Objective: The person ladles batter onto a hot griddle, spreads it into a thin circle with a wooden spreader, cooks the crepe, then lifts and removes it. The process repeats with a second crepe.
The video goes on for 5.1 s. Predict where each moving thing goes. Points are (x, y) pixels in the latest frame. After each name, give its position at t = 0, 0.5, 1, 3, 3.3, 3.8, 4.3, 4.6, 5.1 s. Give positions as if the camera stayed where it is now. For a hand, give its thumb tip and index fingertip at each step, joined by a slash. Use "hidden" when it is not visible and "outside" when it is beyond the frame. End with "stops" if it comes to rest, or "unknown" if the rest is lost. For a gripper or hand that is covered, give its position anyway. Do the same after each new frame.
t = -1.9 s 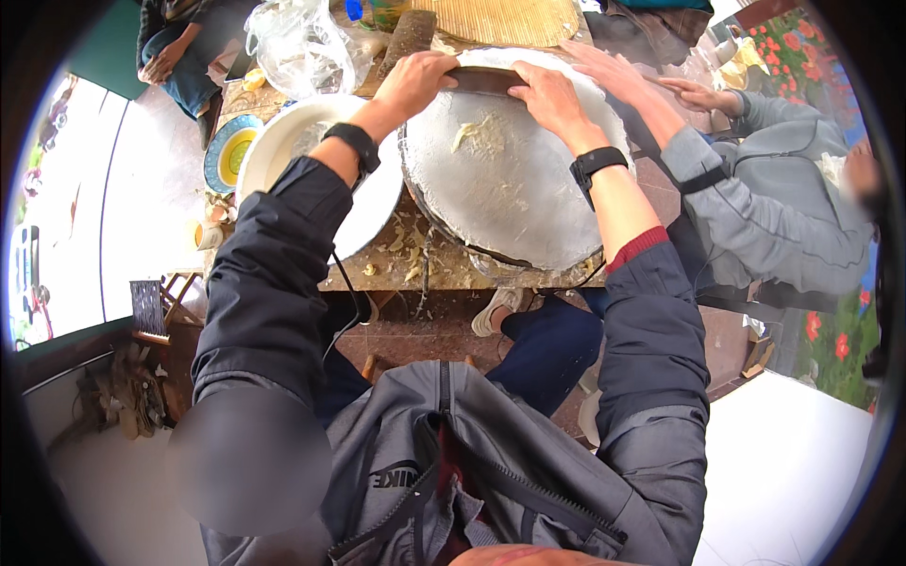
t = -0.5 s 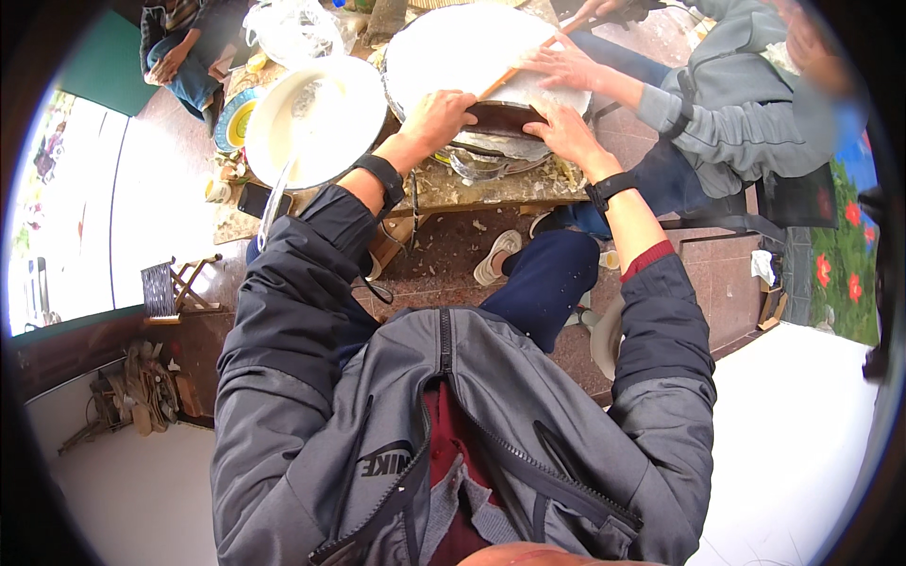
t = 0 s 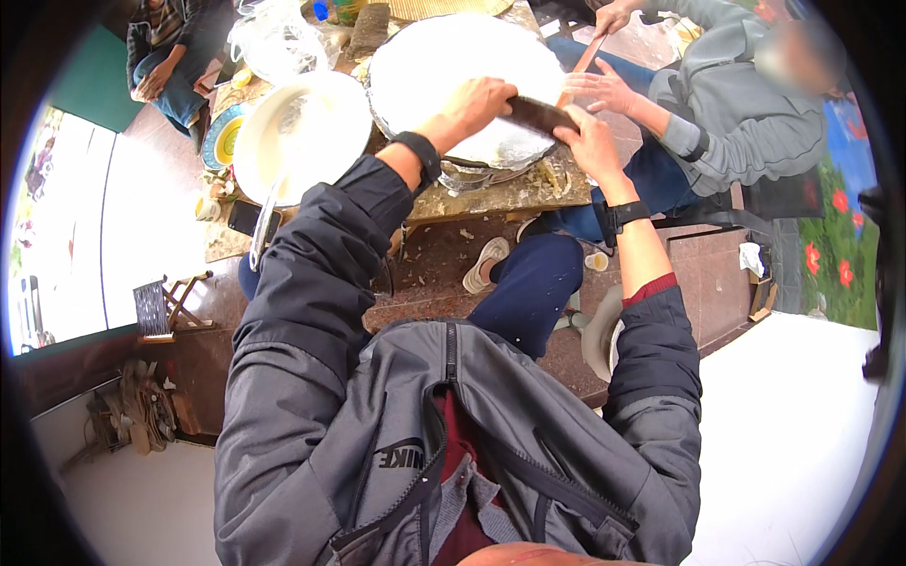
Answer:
dark wooden spreader: (538, 116) (501, 141) (499, 119) (535, 142) (501, 131) (442, 89) (429, 39) (447, 90) (486, 141)
left hand: (510, 108)/(508, 99) (468, 133)/(470, 120) (471, 110)/(471, 98) (507, 149)/(502, 135) (474, 139)/(469, 128) (413, 94)/(408, 81) (405, 44)/(404, 32) (421, 95)/(419, 84) (458, 119)/(463, 109)
right hand: (557, 129)/(561, 110) (521, 155)/(527, 128) (521, 125)/(528, 111) (556, 145)/(548, 121) (523, 131)/(516, 110) (460, 85)/(455, 66) (450, 43)/(450, 29) (472, 98)/(475, 83) (500, 152)/(518, 143)

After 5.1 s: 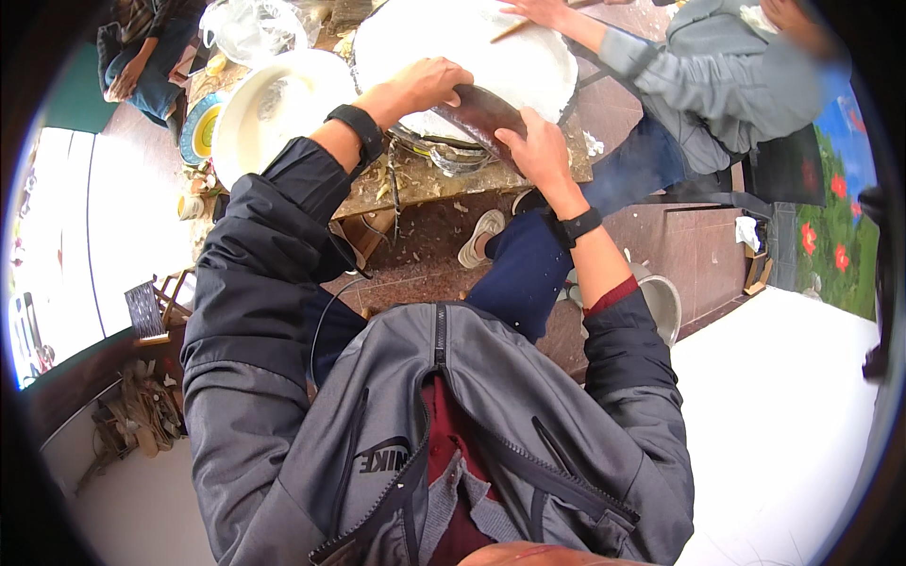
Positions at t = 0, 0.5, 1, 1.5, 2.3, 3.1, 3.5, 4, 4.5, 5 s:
dark wooden spreader: (484, 119) (507, 95) (533, 45) (521, 103) (545, 98) (503, 123) (500, 118) (515, 58) (453, 51) (465, 35)
left hand: (452, 96)/(458, 85) (477, 74)/(479, 64) (505, 29)/(509, 18) (492, 95)/(489, 85) (520, 75)/(532, 63) (481, 106)/(480, 101) (475, 102)/(479, 89) (490, 48)/(489, 43) (424, 45)/(424, 33) (436, 29)/(431, 23)
right hand: (499, 131)/(519, 121) (523, 99)/(538, 85) (548, 54)/(559, 42) (541, 119)/(555, 114) (556, 109)/(577, 111) (523, 147)/(534, 144) (522, 130)/(538, 125) (536, 74)/(538, 69) (474, 55)/(482, 41) (489, 44)/(485, 36)

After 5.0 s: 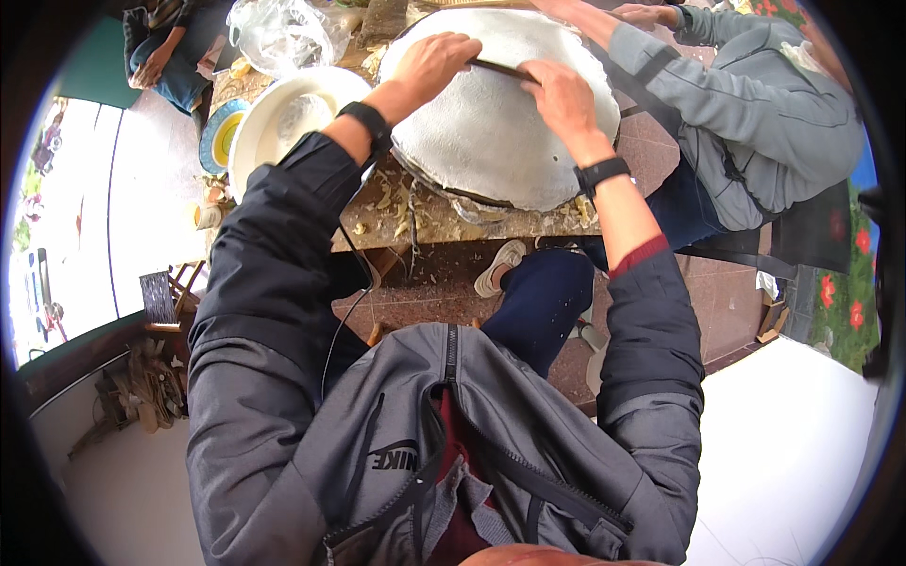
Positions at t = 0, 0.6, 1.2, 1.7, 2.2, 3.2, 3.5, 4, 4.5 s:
dark wooden spreader: (501, 69) (464, 199) (465, 232) (449, 247) (463, 251) (630, 390) (634, 388) (645, 383) (645, 383)
left hand: (471, 59)/(465, 52) (433, 197)/(433, 188) (435, 221)/(434, 210) (427, 235)/(424, 226) (440, 237)/(460, 246) (459, 179)/(462, 177) (456, 176)/(456, 176) (463, 181)/(467, 173) (431, 175)/(429, 172)
right hand: (527, 81)/(523, 72) (512, 192)/(499, 179) (520, 215)/(501, 202) (505, 237)/(487, 224) (476, 270)/(482, 258) (635, 389)/(645, 397) (645, 394)/(661, 401) (599, 258)/(605, 254) (492, 194)/(496, 192)

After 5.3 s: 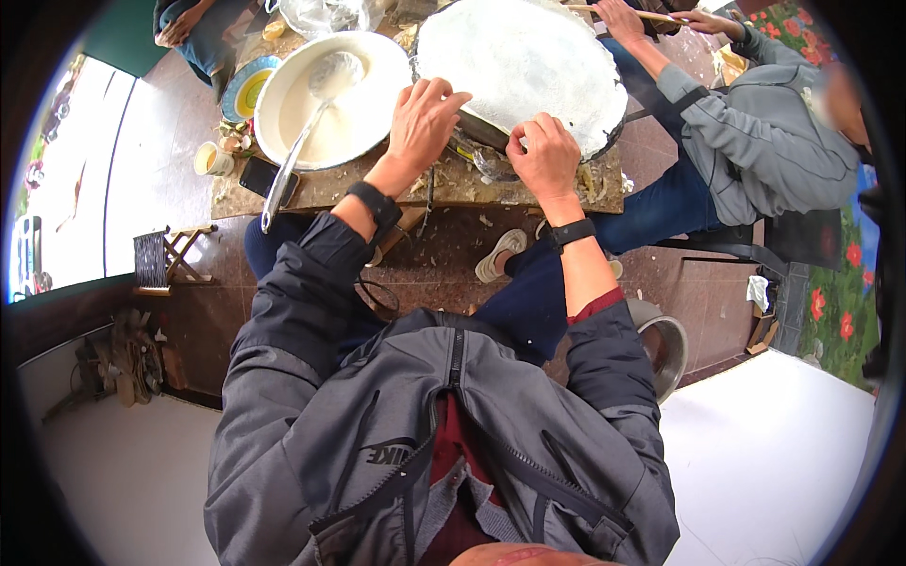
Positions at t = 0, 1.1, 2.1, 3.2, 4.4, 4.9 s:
thin white crepe: (520, 74) (526, 74) (520, 54) hidden hidden hidden
left hand: (454, 115)/(462, 108) (452, 69)/(435, 65) (473, 64)/(467, 76) (409, 120)/(403, 107) (380, 217)/(383, 209) (379, 217)/(381, 211)
right hand: (522, 134)/(524, 139) (501, 120)/(506, 118) (506, 121)/(512, 113) (579, 169)/(584, 163) (570, 172)/(575, 169) (543, 172)/(543, 172)

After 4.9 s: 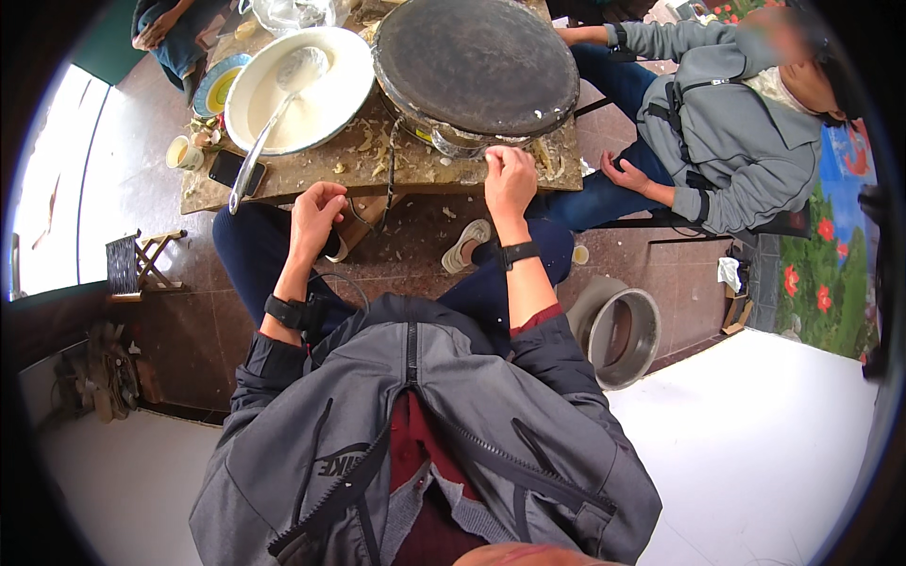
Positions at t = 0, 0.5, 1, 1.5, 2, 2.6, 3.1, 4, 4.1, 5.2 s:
dark wooden spreader: (617, 333) (617, 333) (617, 333) (617, 333) (617, 333) (617, 333) (617, 333) (646, 356) (644, 359) (606, 389)
metal ladle: (269, 126) (269, 126) (269, 130) (278, 125) (275, 125) (290, 143) (277, 138) (246, 139) (245, 139) (247, 156)
left hand: (342, 199)/(344, 193) (343, 200)/(345, 194) (246, 174)/(240, 165) (268, 149)/(271, 165) (270, 162)/(268, 175) (279, 183)/(267, 192) (243, 164)/(258, 172) (237, 158)/(238, 163) (235, 158)/(236, 164) (217, 167)/(239, 170)
right hand: (500, 149)/(500, 148) (524, 147)/(530, 145) (506, 166)/(512, 166) (512, 154)/(518, 147) (460, 170)/(463, 169) (543, 192)/(542, 194) (636, 347)/(640, 356) (646, 359)/(661, 356) (646, 360)/(660, 357) (618, 390)/(620, 383)

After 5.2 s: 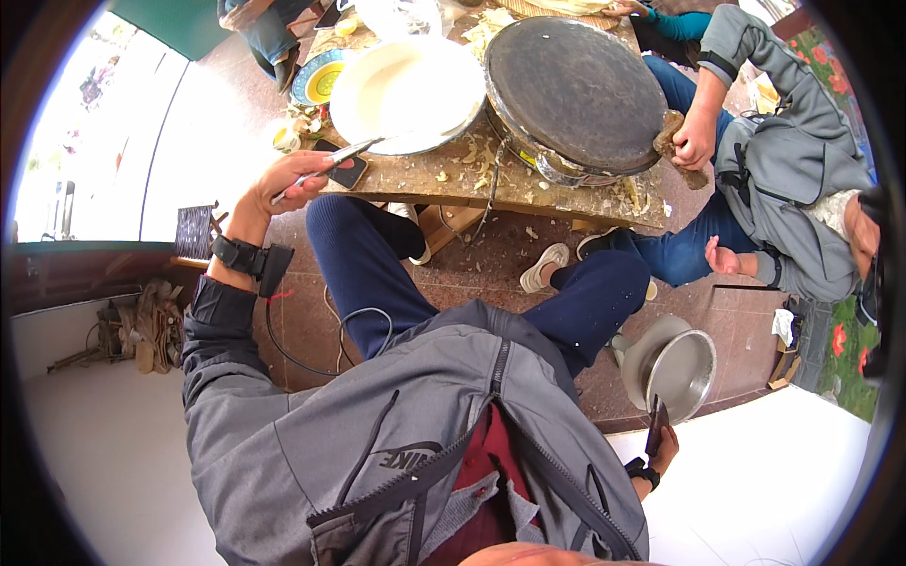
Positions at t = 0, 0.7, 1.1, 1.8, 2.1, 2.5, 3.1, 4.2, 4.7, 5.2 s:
dark wooden spreader: (654, 424) (733, 383) (507, 152) (445, 89) (425, 110) (441, 109) (431, 98) (467, 130) (461, 92) (443, 95)
metal ladle: (351, 150) (320, 124) (310, 135) (308, 110) (309, 98) (303, 82) (294, 88) (294, 102) (292, 119) (297, 123)
left hand: (327, 157)/(348, 163) (295, 141)/(312, 142) (275, 159)/(294, 155) (250, 135)/(273, 134) (259, 118)/(282, 117) (260, 104)/(285, 101) (255, 107)/(280, 105) (265, 117)/(285, 117) (268, 135)/(285, 135) (259, 147)/(280, 143)
right hand: (664, 428)/(667, 422) (745, 396)/(753, 378) (528, 138)/(537, 113) (449, 73)/(447, 63) (432, 91)/(435, 83) (452, 103)/(462, 93) (443, 87)/(459, 80) (480, 114)/(486, 102) (470, 86)/(489, 68) (450, 93)/(467, 81)

